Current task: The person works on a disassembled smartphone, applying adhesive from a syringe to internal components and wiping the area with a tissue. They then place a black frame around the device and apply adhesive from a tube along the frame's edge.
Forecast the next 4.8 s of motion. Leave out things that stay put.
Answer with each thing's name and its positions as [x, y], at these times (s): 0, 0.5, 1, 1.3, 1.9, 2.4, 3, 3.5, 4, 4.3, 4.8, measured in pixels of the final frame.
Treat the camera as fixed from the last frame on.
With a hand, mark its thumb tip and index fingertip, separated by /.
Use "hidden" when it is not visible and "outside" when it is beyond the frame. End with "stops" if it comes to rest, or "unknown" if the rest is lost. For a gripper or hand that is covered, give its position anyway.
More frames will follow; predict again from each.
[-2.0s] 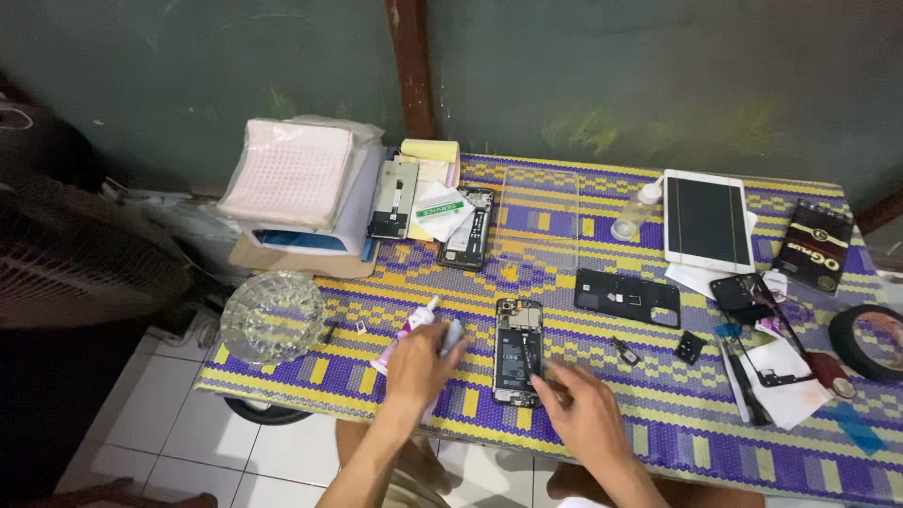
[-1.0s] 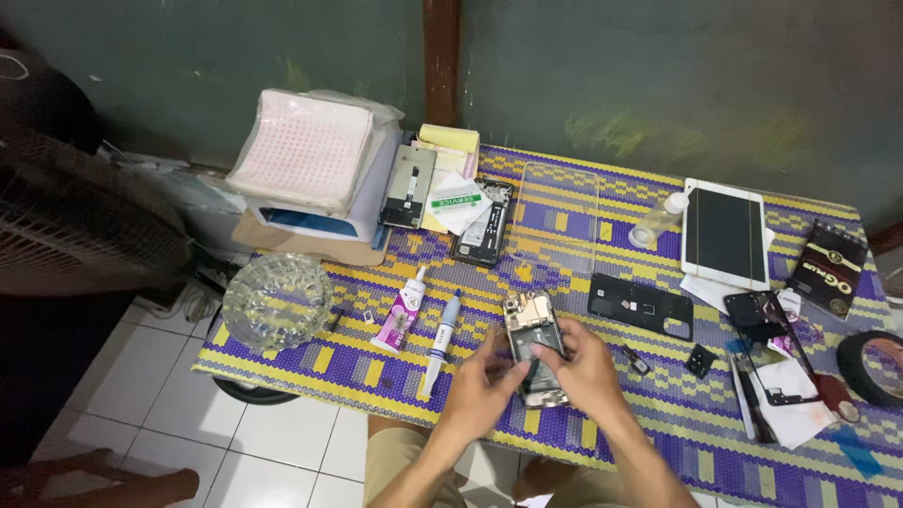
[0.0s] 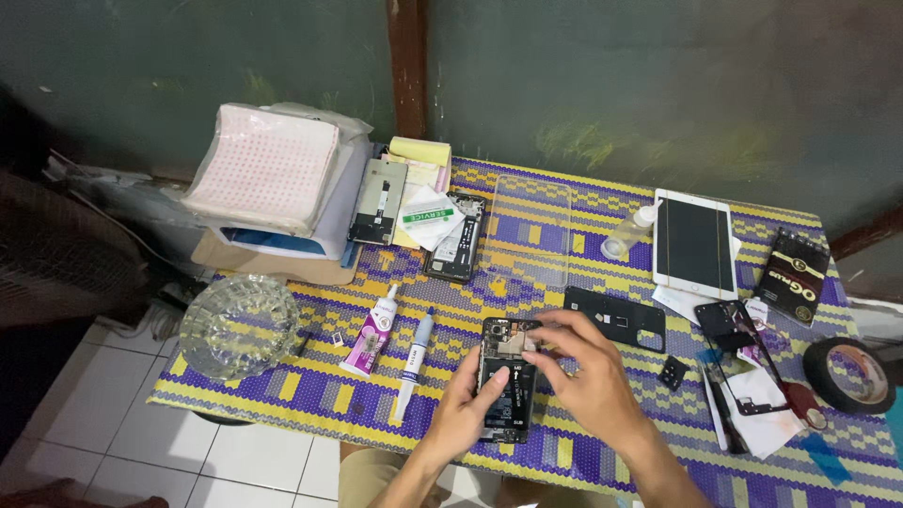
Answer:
left hand: [505, 377]/[511, 349] [513, 382]/[517, 353] [514, 386]/[518, 357] [514, 386]/[520, 358] [517, 382]/[526, 368] [524, 382]/[528, 371] [522, 385]/[524, 363] [524, 393]/[526, 373] [525, 391]/[522, 367] [533, 401]/[526, 367] [519, 376]/[526, 366]
right hand: [530, 362]/[528, 342] [532, 347]/[526, 335] [530, 348]/[528, 347] [533, 348]/[526, 330] [539, 349]/[531, 344] [538, 348]/[532, 346] [536, 379]/[532, 372] [530, 375]/[527, 376] [539, 387]/[537, 363] [529, 381]/[541, 356] [542, 376]/[549, 348]

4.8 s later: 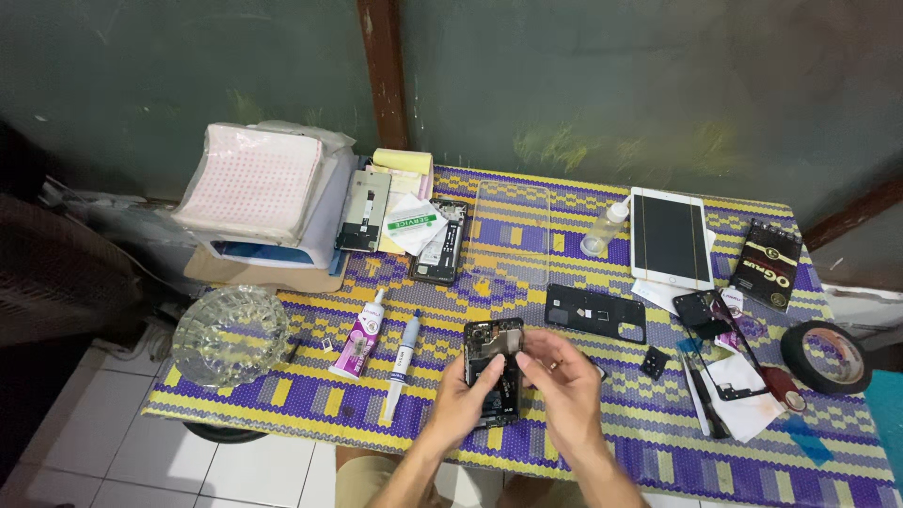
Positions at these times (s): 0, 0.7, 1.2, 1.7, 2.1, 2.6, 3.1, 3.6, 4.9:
disassembled smartphone with copper-patched circuit board: [492, 371] [496, 364] [499, 361] [499, 363] [501, 370] [500, 382] [498, 373] [501, 373] [323, 395]
left hand: [499, 369]/[507, 360] [505, 368]/[514, 360] [508, 367]/[517, 353] [509, 373]/[516, 363] [512, 368]/[518, 366] [516, 385]/[525, 361] [494, 383]/[519, 361] [519, 418]/[494, 327] [358, 427]/[331, 387]
right hand: [521, 368]/[527, 340] [534, 361]/[533, 342] [535, 358]/[533, 343] [526, 358]/[537, 346] [534, 344]/[541, 349] [532, 352]/[528, 346] [534, 368]/[531, 356] [532, 370]/[526, 352] [375, 333]/[417, 348]

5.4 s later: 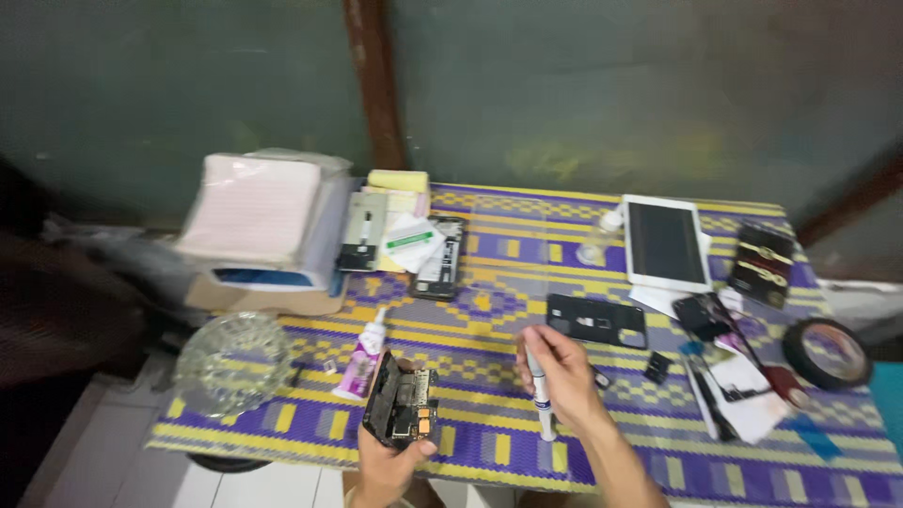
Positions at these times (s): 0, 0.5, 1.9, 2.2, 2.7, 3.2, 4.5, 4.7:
disassembled smartphone with copper-patched circuit board: [401, 402] [481, 389] [390, 417] [394, 414] [426, 400] [454, 400] [529, 387] [545, 381]
grey and white syringe: [539, 384] [587, 384] [478, 339] [491, 332] [525, 343] [541, 346] [603, 351] [615, 352]
left hand: [433, 440]/[398, 376] [512, 430]/[469, 347] [427, 446]/[378, 380] [429, 447]/[379, 374] [459, 435]/[423, 386] [488, 443]/[438, 354] [564, 432]/[524, 337] [578, 427]/[537, 333]
right hand: [528, 342]/[515, 352] [597, 345]/[580, 357] [409, 328]/[415, 310] [454, 316]/[468, 307] [496, 353]/[498, 351] [554, 358]/[525, 335] [677, 285]/[640, 363] [677, 292]/[651, 366]

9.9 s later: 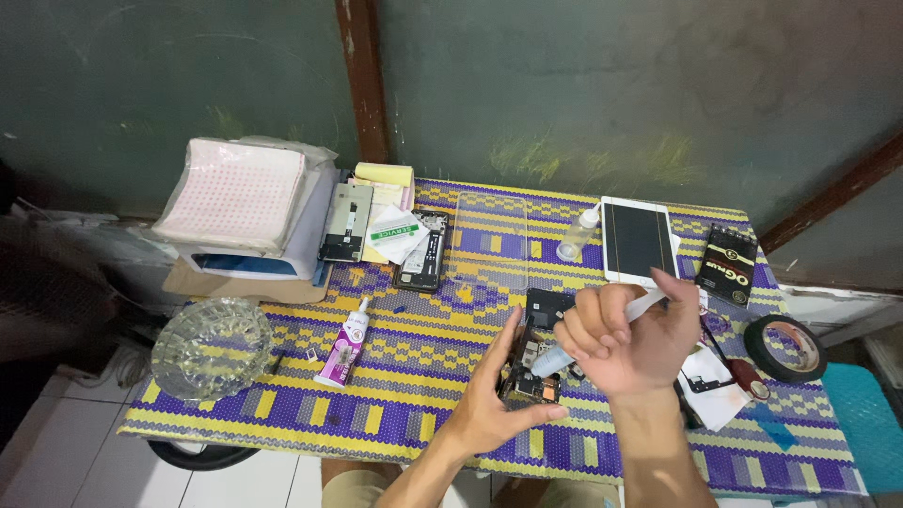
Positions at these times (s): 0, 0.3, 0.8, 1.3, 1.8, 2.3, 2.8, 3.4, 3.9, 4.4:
disassembled smartphone with copper-patched circuit board: [529, 368] [528, 368] [528, 368] [528, 367] [528, 367] [528, 367] [529, 367] [528, 368] [527, 366] [486, 374]
grey and white syringe: [598, 332] [601, 330] [591, 344] [585, 346] [586, 345] [585, 347] [587, 346] [593, 342] [599, 339] [645, 287]
left hand: [561, 415]/[518, 314] [561, 414]/[518, 314] [562, 414]/[517, 314] [562, 415]/[518, 313] [563, 414]/[518, 313] [562, 414]/[518, 314] [561, 414]/[518, 315] [562, 414]/[518, 314] [561, 412]/[517, 313] [521, 417]/[471, 321]
right hand: [656, 279]/[630, 347] [660, 279]/[637, 347] [645, 288]/[626, 359] [637, 293]/[618, 360] [637, 295]/[618, 362] [636, 299]/[617, 365] [639, 294]/[619, 363] [647, 290]/[622, 360] [658, 285]/[634, 358] [637, 307]/[664, 266]

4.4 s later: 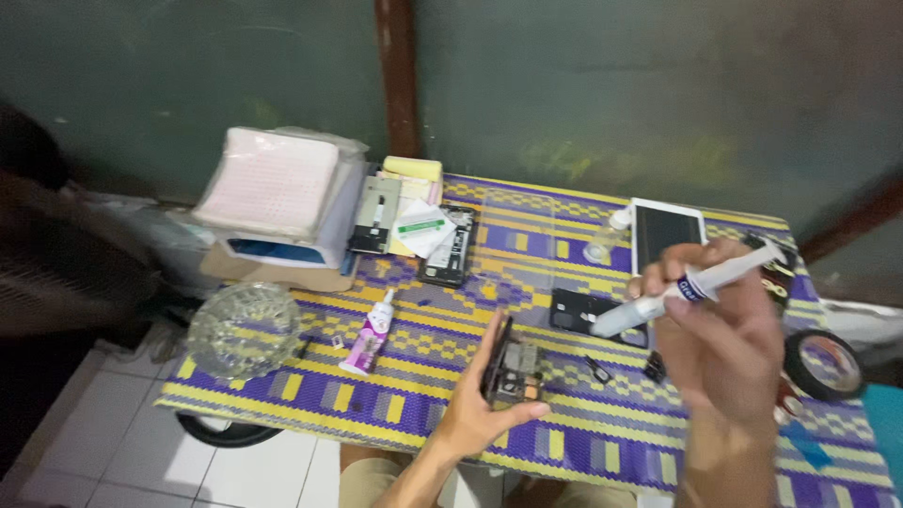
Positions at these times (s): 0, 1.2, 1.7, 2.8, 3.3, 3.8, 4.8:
disassembled smartphone with copper-patched circuit board: [511, 370] [320, 387] [368, 380] hidden hidden [386, 411] [463, 392]
grey and white syringe: [680, 291] [396, 364] [409, 342] [400, 356] stops
white tissue: [423, 237] [423, 237] [423, 237] [417, 232] [420, 208] [451, 194] [559, 377]
small packet with green service label: [422, 226] [422, 226] [422, 226] [404, 221] stops
left hand: [544, 415]/[496, 317] [355, 414]/[302, 341] [401, 416]/[349, 333] unknown
right hand: [673, 309]/[704, 269] [394, 383]/[376, 377] [410, 389]/[394, 373] [421, 260]/[411, 247] [426, 215]/[420, 209] [468, 181]/[463, 183] [534, 385]/[532, 363]

